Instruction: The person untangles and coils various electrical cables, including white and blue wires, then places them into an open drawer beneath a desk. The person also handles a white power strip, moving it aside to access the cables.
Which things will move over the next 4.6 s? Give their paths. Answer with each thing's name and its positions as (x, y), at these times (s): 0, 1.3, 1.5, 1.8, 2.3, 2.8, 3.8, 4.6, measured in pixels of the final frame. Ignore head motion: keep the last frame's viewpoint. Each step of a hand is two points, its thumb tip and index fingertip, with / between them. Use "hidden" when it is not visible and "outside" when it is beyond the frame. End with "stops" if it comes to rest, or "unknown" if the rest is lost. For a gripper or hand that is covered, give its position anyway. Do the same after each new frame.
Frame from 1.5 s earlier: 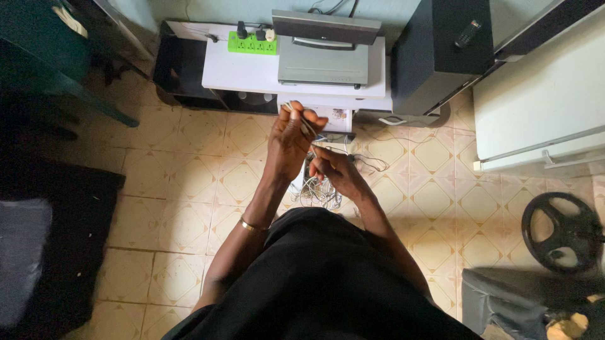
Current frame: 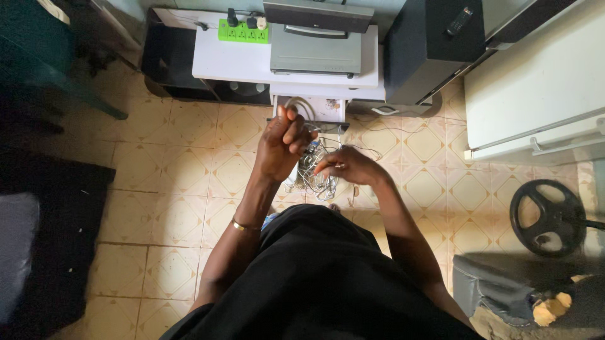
white charging cable: (304, 111) (330, 154) (324, 149) (312, 116) (321, 142) (327, 152) (321, 158) (316, 145)
left hand: (277, 108)/(292, 120) (319, 160)/(324, 176) (311, 150)/(318, 169) (281, 115)/(295, 129) (328, 151)/(320, 162) (310, 140)/(316, 162) (317, 141)/(322, 122) (302, 127)/(311, 123)
right hand: (322, 175)/(317, 172) (380, 113)/(385, 111) (379, 113)/(383, 111) (340, 147)/(335, 144) (331, 171)/(330, 163) (337, 139)/(326, 139) (327, 138)/(323, 132) (331, 145)/(327, 123)

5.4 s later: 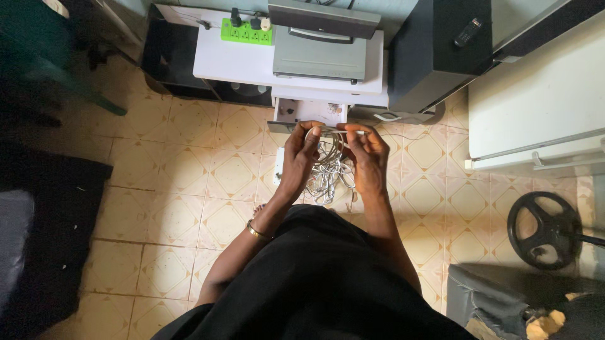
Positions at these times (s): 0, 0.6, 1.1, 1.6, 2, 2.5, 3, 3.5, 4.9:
white charging cable: (329, 144) (341, 149) (340, 151) (329, 158) (327, 148) (329, 147) (329, 145) (332, 144) (331, 127)
left hand: (317, 130)/(322, 131) (324, 150)/(333, 150) (324, 162)/(329, 154) (317, 154)/(329, 139) (316, 135)/(322, 118) (317, 140)/(322, 133) (324, 132)/(319, 130) (326, 129)/(324, 126) (317, 129)/(319, 118)
right hand: (348, 133)/(347, 127) (350, 121)/(348, 116) (342, 126)/(341, 121) (343, 135)/(346, 126) (343, 139)/(332, 137) (343, 148)/(342, 125) (332, 137)/(332, 131) (343, 133)/(344, 127) (334, 141)/(348, 114)

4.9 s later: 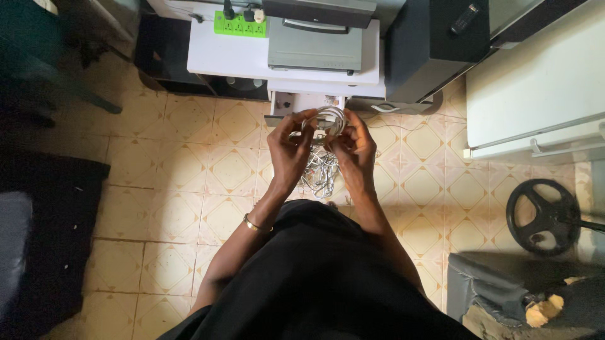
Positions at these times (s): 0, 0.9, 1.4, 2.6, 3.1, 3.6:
white charging cable: (327, 124) (324, 158) (327, 179) hidden hidden hidden
left hand: (312, 126)/(314, 115) (315, 165)/(312, 147) (319, 185)/(315, 172) (294, 175)/(295, 178) (297, 182)/(300, 186) (295, 185)/(300, 188)
right hand: (331, 137)/(344, 110) (335, 171)/(337, 156) (336, 186)/(336, 175) unknown

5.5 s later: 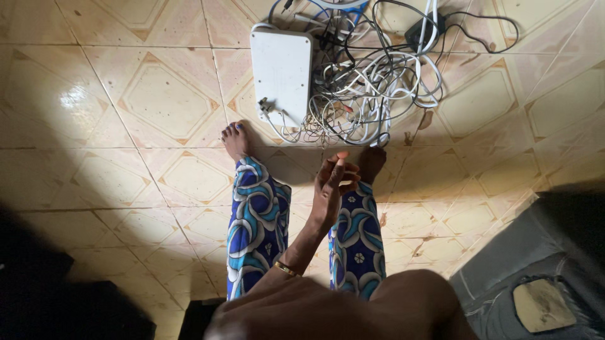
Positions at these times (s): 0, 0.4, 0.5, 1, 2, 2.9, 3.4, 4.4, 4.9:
white power strip: (282, 77) (282, 77) (282, 77) (292, 90) (319, 122) (286, 69) (270, 81) stops
left hand: (339, 163)/(347, 156) (337, 162)/(345, 155) (336, 163)/(345, 159) (331, 161)/(338, 154) (368, 206)/(368, 192) (363, 189)/(355, 177) (365, 186)/(365, 174) (326, 256)/(327, 241) unknown

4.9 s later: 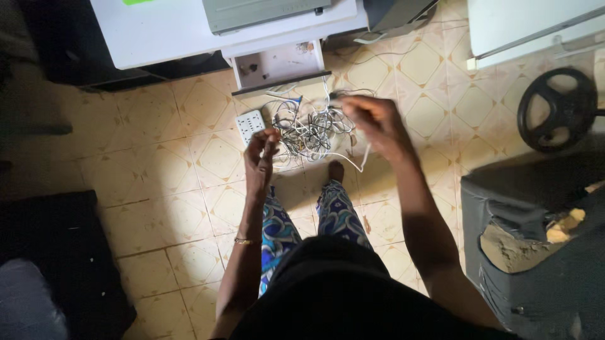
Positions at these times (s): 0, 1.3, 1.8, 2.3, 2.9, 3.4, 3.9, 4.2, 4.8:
white charging cable: (362, 159) (295, 92) (331, 107) (342, 118) (290, 79) (284, 82) (322, 116) (311, 95) (288, 85)
left hand: (274, 138)/(276, 132) (279, 55)/(297, 57) (335, 110)/(339, 110) (331, 119)/(348, 131) (260, 62)/(279, 66) (303, 85)/(309, 87) (301, 123)/(310, 141) (266, 84)/(300, 119) (296, 70)/(305, 73)
right hand: (350, 111)/(341, 104) (315, 144)/(303, 131) (335, 134)/(334, 115) (354, 113)/(354, 103) (320, 115)/(308, 96) (334, 130)/(323, 117) (378, 71)/(379, 65) (344, 90)/(336, 81) (332, 129)/(326, 122)

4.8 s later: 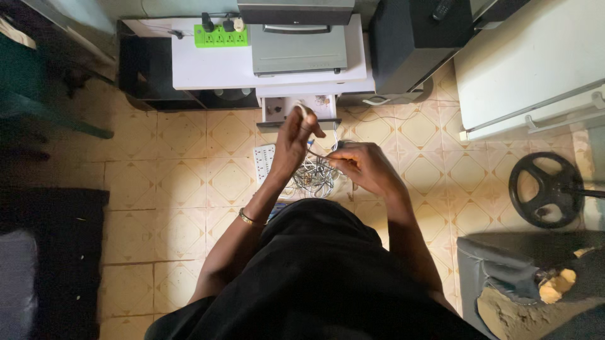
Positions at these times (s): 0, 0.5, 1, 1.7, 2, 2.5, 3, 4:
white charging cable: (304, 127) (329, 146) (312, 113) (332, 161) (326, 156) (319, 151) (325, 146) (319, 135)
left hand: (312, 116)/(317, 120) (318, 143)/(329, 162) (290, 113)/(309, 120) (327, 159)/(325, 162) (326, 169)/(329, 175) (313, 136)/(318, 139) (320, 124)/(323, 126) (302, 118)/(311, 130)
right hand: (334, 164)/(329, 159) (351, 129)/(351, 123) (327, 148)/(322, 141) (342, 175)/(332, 172) (341, 148)/(335, 142) (340, 142)/(331, 132) (340, 150)/(331, 128) (327, 141)/(338, 106)

